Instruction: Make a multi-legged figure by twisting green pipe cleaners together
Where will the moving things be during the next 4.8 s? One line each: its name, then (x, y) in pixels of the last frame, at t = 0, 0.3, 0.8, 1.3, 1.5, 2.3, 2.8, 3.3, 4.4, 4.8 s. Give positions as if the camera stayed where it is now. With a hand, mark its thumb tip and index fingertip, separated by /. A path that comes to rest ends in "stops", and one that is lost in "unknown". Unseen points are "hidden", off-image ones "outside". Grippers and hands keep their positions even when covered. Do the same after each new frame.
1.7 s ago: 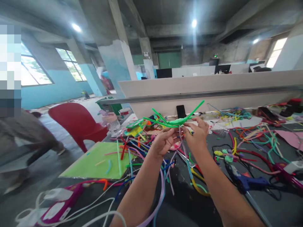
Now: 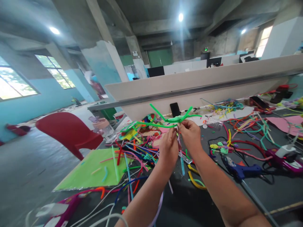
green pipe cleaner figure: (176, 120) (170, 125) (171, 126) (173, 127) (171, 127) (175, 127) (176, 128) (178, 129) (174, 127) (175, 128)
left hand: (177, 132)/(178, 131) (169, 131)/(171, 132) (172, 132)/(174, 135) (175, 134)/(179, 137) (174, 134)/(177, 136) (176, 134)/(179, 134) (176, 135)/(179, 137) (178, 135)/(180, 138) (176, 133)/(177, 140) (178, 135)/(177, 143)
right hand: (178, 124)/(178, 127) (173, 130)/(173, 133) (177, 131)/(176, 136) (180, 129)/(178, 130) (177, 130)/(174, 128) (180, 128)/(177, 125) (180, 134)/(177, 132) (180, 133)/(181, 134) (179, 129)/(177, 128) (182, 132)/(178, 131)

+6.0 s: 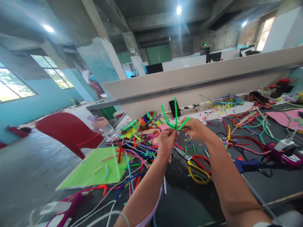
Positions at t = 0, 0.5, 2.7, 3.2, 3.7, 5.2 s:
right hand: (181, 129)/(178, 132) (175, 126)/(177, 127) (176, 126)/(175, 127) (178, 128)/(176, 129) stops

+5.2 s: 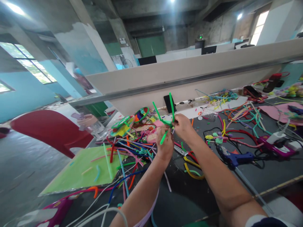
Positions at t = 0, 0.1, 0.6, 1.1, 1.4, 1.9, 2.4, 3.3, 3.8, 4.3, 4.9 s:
green pipe cleaner figure: (169, 124) (169, 124) (168, 123) (168, 123) (165, 120) (163, 118) (164, 117) (160, 128) (154, 140) (153, 137) (155, 136)
left hand: (170, 130)/(171, 131) (169, 129)/(170, 131) (168, 128)/(167, 131) (167, 127)/(166, 130) (164, 125)/(162, 128) (163, 124)/(161, 126) (164, 123)/(164, 124) (138, 129)/(140, 125) (156, 139)/(157, 136) (158, 133)/(157, 125) (161, 134)/(159, 120)
right hand: (174, 123)/(174, 125) (175, 123)/(174, 125) (174, 124)/(173, 124) (174, 123)/(174, 123) (176, 117)/(174, 115) (166, 124)/(163, 127) (166, 122)/(167, 125) (164, 131)/(165, 134) (163, 143)/(160, 145) (162, 140)/(159, 143) (160, 139)/(161, 143)

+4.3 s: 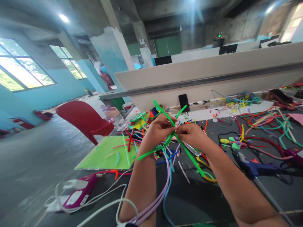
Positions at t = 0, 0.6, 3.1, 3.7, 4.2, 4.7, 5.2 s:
green pipe cleaner figure: (172, 132) (175, 132) (200, 104) (180, 117) (189, 109) (182, 113) (181, 114)
left hand: (178, 129)/(177, 121) (181, 130)/(180, 117) (198, 125)/(196, 120) (173, 116)/(177, 124) (177, 120)/(176, 116) (175, 119)/(174, 117) (173, 119)/(169, 118)
right hand: (180, 136)/(177, 139) (179, 135)/(179, 139) (201, 107)/(200, 112) (181, 120)/(183, 124) (190, 113)/(189, 119) (185, 116)/(187, 123) (184, 117)/(187, 123)

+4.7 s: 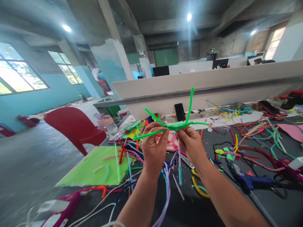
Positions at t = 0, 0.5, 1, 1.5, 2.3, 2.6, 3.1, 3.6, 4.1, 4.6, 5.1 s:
green pipe cleaner figure: (176, 126) (175, 127) (174, 127) (174, 128) (177, 125) (171, 128) (181, 131) (183, 135) (181, 136) (178, 136) (178, 138)
left hand: (169, 132)/(168, 130) (167, 131)/(163, 131) (166, 130)/(158, 126) (166, 129)/(157, 125) (180, 135)/(181, 130) (177, 131)/(176, 129) (185, 138)/(189, 137) (189, 142)/(191, 143) (185, 142)/(185, 143) (184, 142)/(184, 142) (184, 144)/(184, 144)
right hand: (178, 129)/(181, 136) (177, 130)/(181, 136) (177, 130)/(179, 135) (175, 132)/(178, 135) (179, 129)/(183, 131) (180, 131)/(181, 132) (195, 131)/(189, 127) (190, 133)/(190, 133) (189, 135)/(185, 133) (188, 135)/(184, 134) (186, 136)/(183, 137)

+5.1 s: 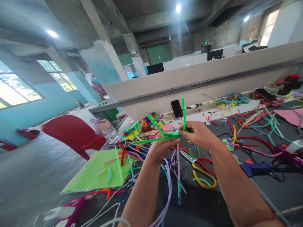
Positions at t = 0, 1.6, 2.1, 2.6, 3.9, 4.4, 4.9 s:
green pipe cleaner figure: (173, 134) (169, 127) (161, 126) (165, 130) (160, 128) (170, 132) (162, 128)
left hand: (180, 140)/(180, 140) (170, 131)/(171, 133) (163, 129)/(165, 135) (166, 133)/(169, 140) (164, 130)/(166, 135) (172, 136)/(174, 145) (164, 131)/(166, 136)
right hand: (181, 132)/(178, 133) (189, 119)/(188, 118) (206, 114)/(209, 109) (184, 126)/(185, 118) (188, 118)/(187, 117) (186, 137)/(183, 136) (204, 115)/(205, 105)

